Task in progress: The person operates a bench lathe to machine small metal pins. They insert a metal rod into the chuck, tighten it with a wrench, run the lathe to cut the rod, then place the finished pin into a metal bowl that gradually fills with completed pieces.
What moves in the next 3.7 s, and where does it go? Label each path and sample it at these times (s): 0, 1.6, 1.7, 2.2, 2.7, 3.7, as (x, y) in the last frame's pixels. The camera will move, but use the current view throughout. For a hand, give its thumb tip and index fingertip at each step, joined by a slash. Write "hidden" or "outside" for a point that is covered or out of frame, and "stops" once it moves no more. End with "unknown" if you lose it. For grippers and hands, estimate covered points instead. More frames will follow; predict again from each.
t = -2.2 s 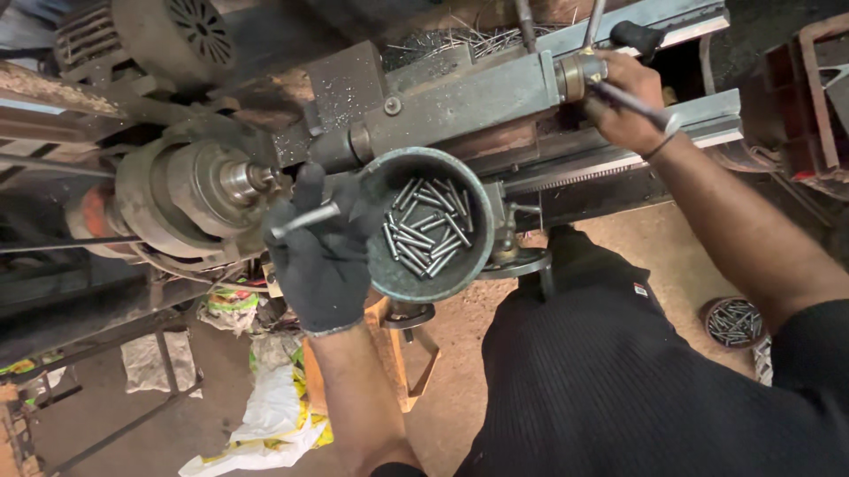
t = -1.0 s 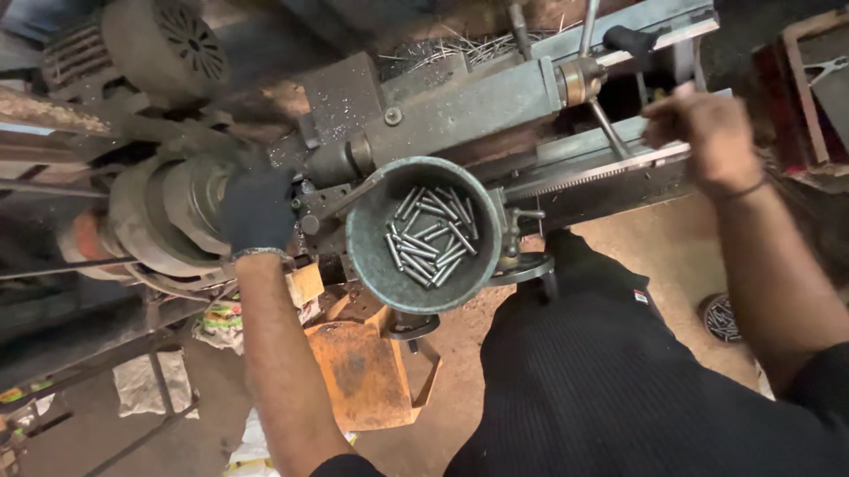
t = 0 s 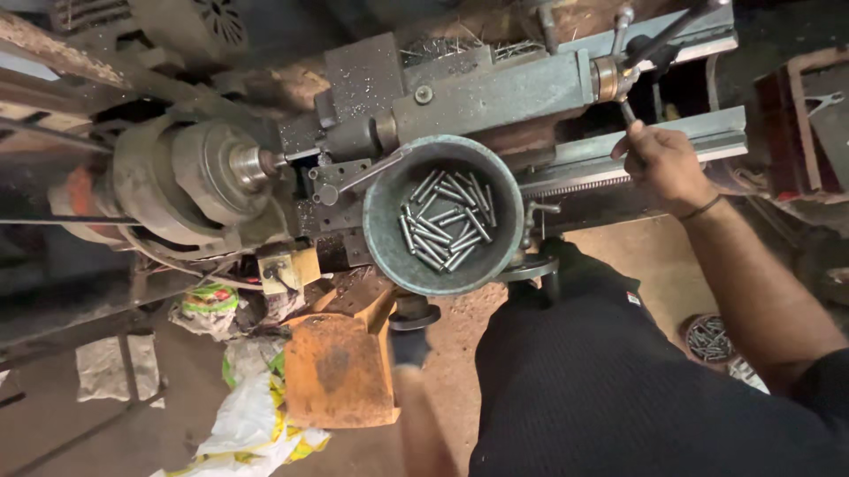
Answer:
left hand: (419, 320)/(413, 299) (377, 283)/(362, 271) (421, 240)/(427, 217) (374, 204)/(373, 195) (293, 164)/(297, 153) (350, 289)/(352, 279)

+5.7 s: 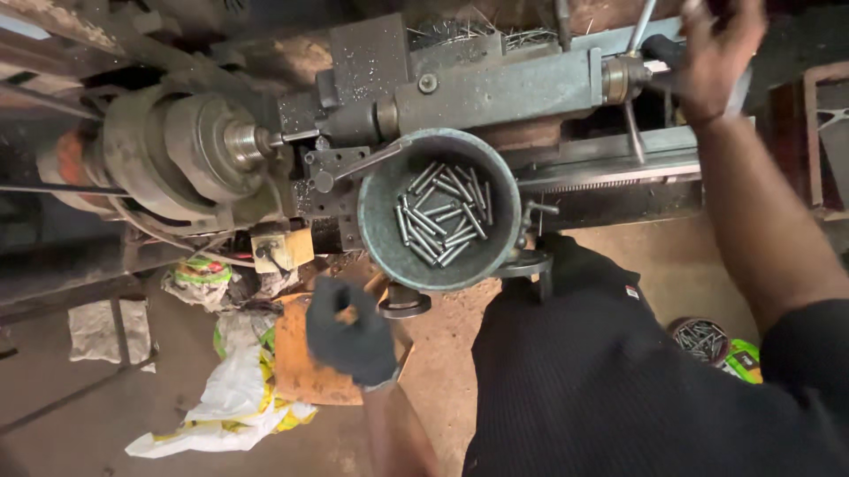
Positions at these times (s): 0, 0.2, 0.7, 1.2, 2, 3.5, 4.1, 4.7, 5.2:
left hand: (358, 279)/(349, 279) (455, 193)/(428, 199) (471, 177)/(452, 183) (458, 186)/(448, 176) (259, 110)/(254, 99) (357, 290)/(357, 287) (400, 309)/(398, 300) (410, 303)/(384, 302) (389, 316)/(397, 323)

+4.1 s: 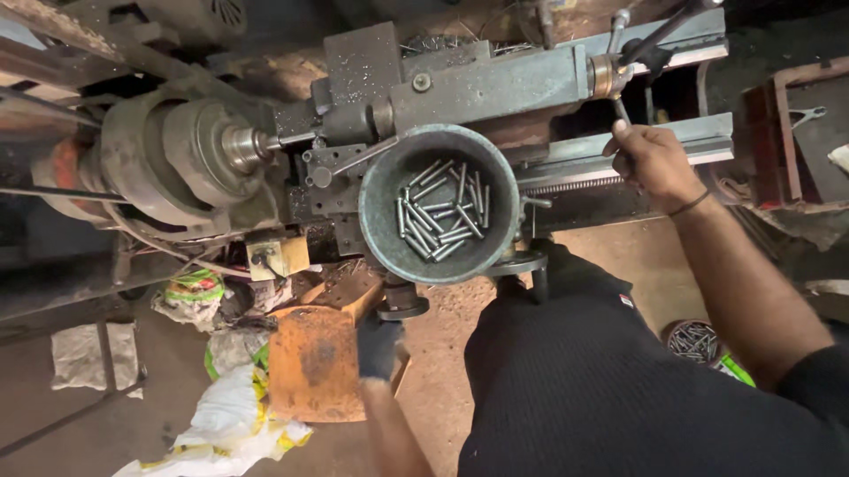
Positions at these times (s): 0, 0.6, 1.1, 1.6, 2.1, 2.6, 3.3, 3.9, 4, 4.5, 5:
spoked tailstock feed handle: (617, 74) (621, 77) (621, 76) (613, 78) (603, 81) (604, 84) (605, 87) (604, 83) (601, 82) (610, 81) (620, 77)
left hand: (397, 316)/(395, 308) (407, 308)/(381, 309) (387, 323)/(395, 331) (390, 273)/(375, 281) (464, 188)/(446, 185) (437, 173)/(440, 159) (291, 142)/(303, 130) (291, 146)/(301, 131) (293, 142)/(297, 127) (350, 287)/(345, 274) (422, 306)/(420, 306)
right hand: (620, 124)/(609, 155) (619, 128)/(610, 156) (597, 121)/(615, 135) (663, 11)/outside (613, 91)/(610, 48) (607, 94)/(608, 79) (609, 92)/(608, 75) (696, 98)/(668, 134) (656, 101)/(639, 122) (613, 113)/(598, 142) (619, 114)/(604, 146)

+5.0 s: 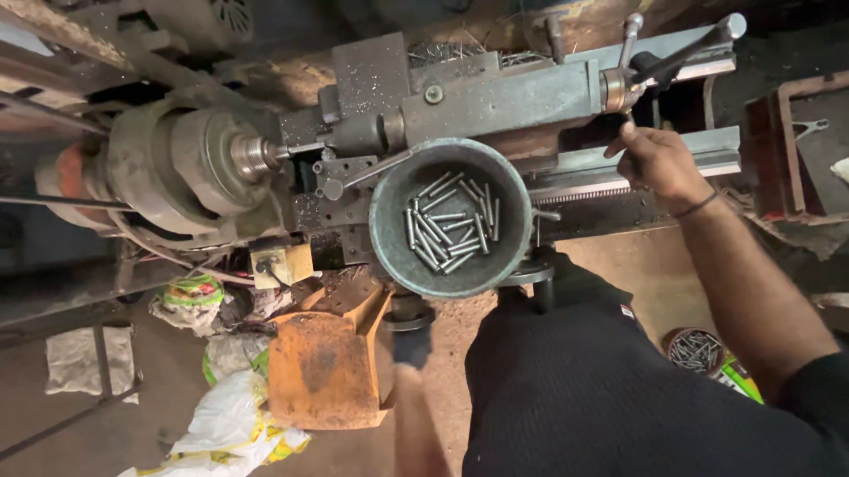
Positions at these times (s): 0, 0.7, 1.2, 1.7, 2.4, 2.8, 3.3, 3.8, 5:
spoked tailstock feed handle: (627, 89) (631, 88) (634, 87) (623, 93) (603, 95) (607, 95) (615, 94) (621, 96) (624, 92)
small steel pin: hidden hidden hidden hidden hidden (433, 238) (273, 160) hidden (301, 148)
left hand: (425, 314)/(423, 313) (423, 320)/(379, 318) (400, 330)/(388, 326) (390, 295)/(374, 288) (466, 202)/(453, 192) (428, 231)/(446, 206) (291, 162)/(290, 150) (298, 155)/(310, 147) (382, 333)/(400, 348)
right hand: (626, 126)/(610, 156) (629, 127)/(615, 155) (610, 134)/(628, 155) (662, 28)/(675, 22) (607, 90)/(601, 63) (601, 102)/(600, 74) (610, 112)/(606, 99) (603, 114)/(610, 107) (623, 123)/(611, 154)

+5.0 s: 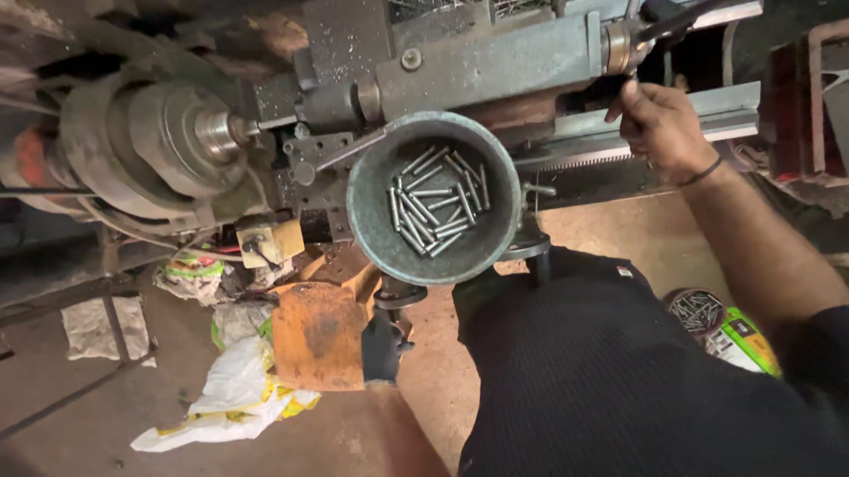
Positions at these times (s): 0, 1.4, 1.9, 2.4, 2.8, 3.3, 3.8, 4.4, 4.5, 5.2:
spoked tailstock feed handle: (633, 45) (640, 36) (636, 39) (627, 43) (621, 47) (621, 50) (616, 50) (607, 50) (608, 51) (614, 46)
small steel pin: hidden hidden hidden hidden hidden hidden hidden (415, 171) (401, 169) (392, 184)
left hand: (379, 305)/(397, 319) (396, 296)/(366, 291) (385, 298)/(375, 298) (394, 265)/(380, 248) (467, 205)/(447, 202) (474, 180)/(456, 185) (453, 176)/(447, 182) (425, 183)/(413, 172) (411, 180)/(406, 169) (400, 192)/(402, 175)
right hand: (630, 82)/(616, 117) (629, 84)/(618, 114) (604, 69)/(622, 88) outside (652, 16)/(632, 4) (623, 47)/(611, 31) (609, 54)/(611, 32) (601, 54)/(605, 35) (602, 54)/(606, 35) (611, 59)/(617, 40)

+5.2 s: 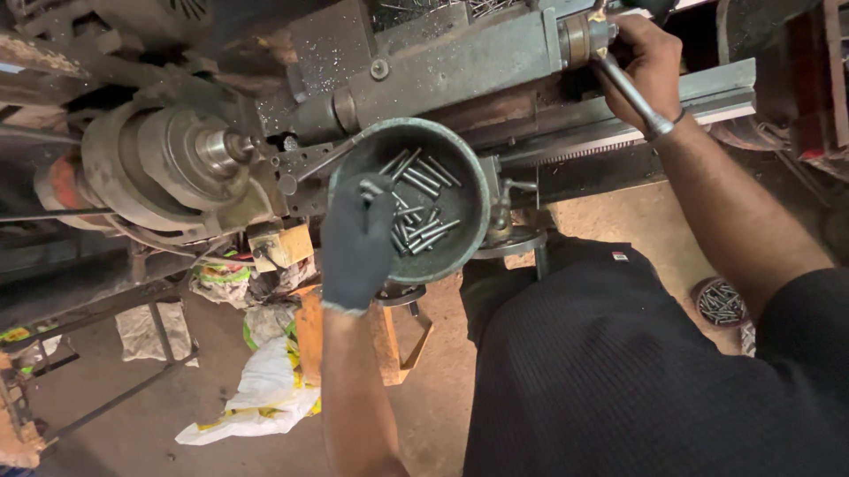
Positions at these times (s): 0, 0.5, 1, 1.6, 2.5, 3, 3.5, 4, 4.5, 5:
spoked tailstock feed handle: (596, 36) (591, 37) (609, 38) (612, 38) (634, 25) (677, 15) (697, 13) (691, 16) (674, 18) (656, 27)
small cross-slide handwheel: (401, 293) (401, 293) (401, 293) (401, 293) (405, 295) (423, 293) (401, 296) (416, 297) (406, 294) (406, 294)
small steel pin: (370, 189) (282, 192) (284, 159) (285, 134) (272, 140) (272, 140) (272, 140) (272, 140) (272, 140) hidden
left hand: (383, 196)/(385, 180) (304, 197)/(302, 187) (268, 138)/(268, 123) (271, 142)/(284, 127) (386, 283)/(410, 287) (455, 293)/(445, 288) (430, 306)/(413, 290) (425, 297)/(420, 285) (392, 312)/(389, 309) (281, 212)/(263, 194)
right hand: (595, 49)/(597, 30) (593, 64)/(596, 44) (607, 55)/(602, 42) (650, 43)/(640, 72) (640, 70)/(622, 108) (668, 65)/(652, 104) (687, 71)/(671, 108) (671, 82)/(662, 117) outside outside

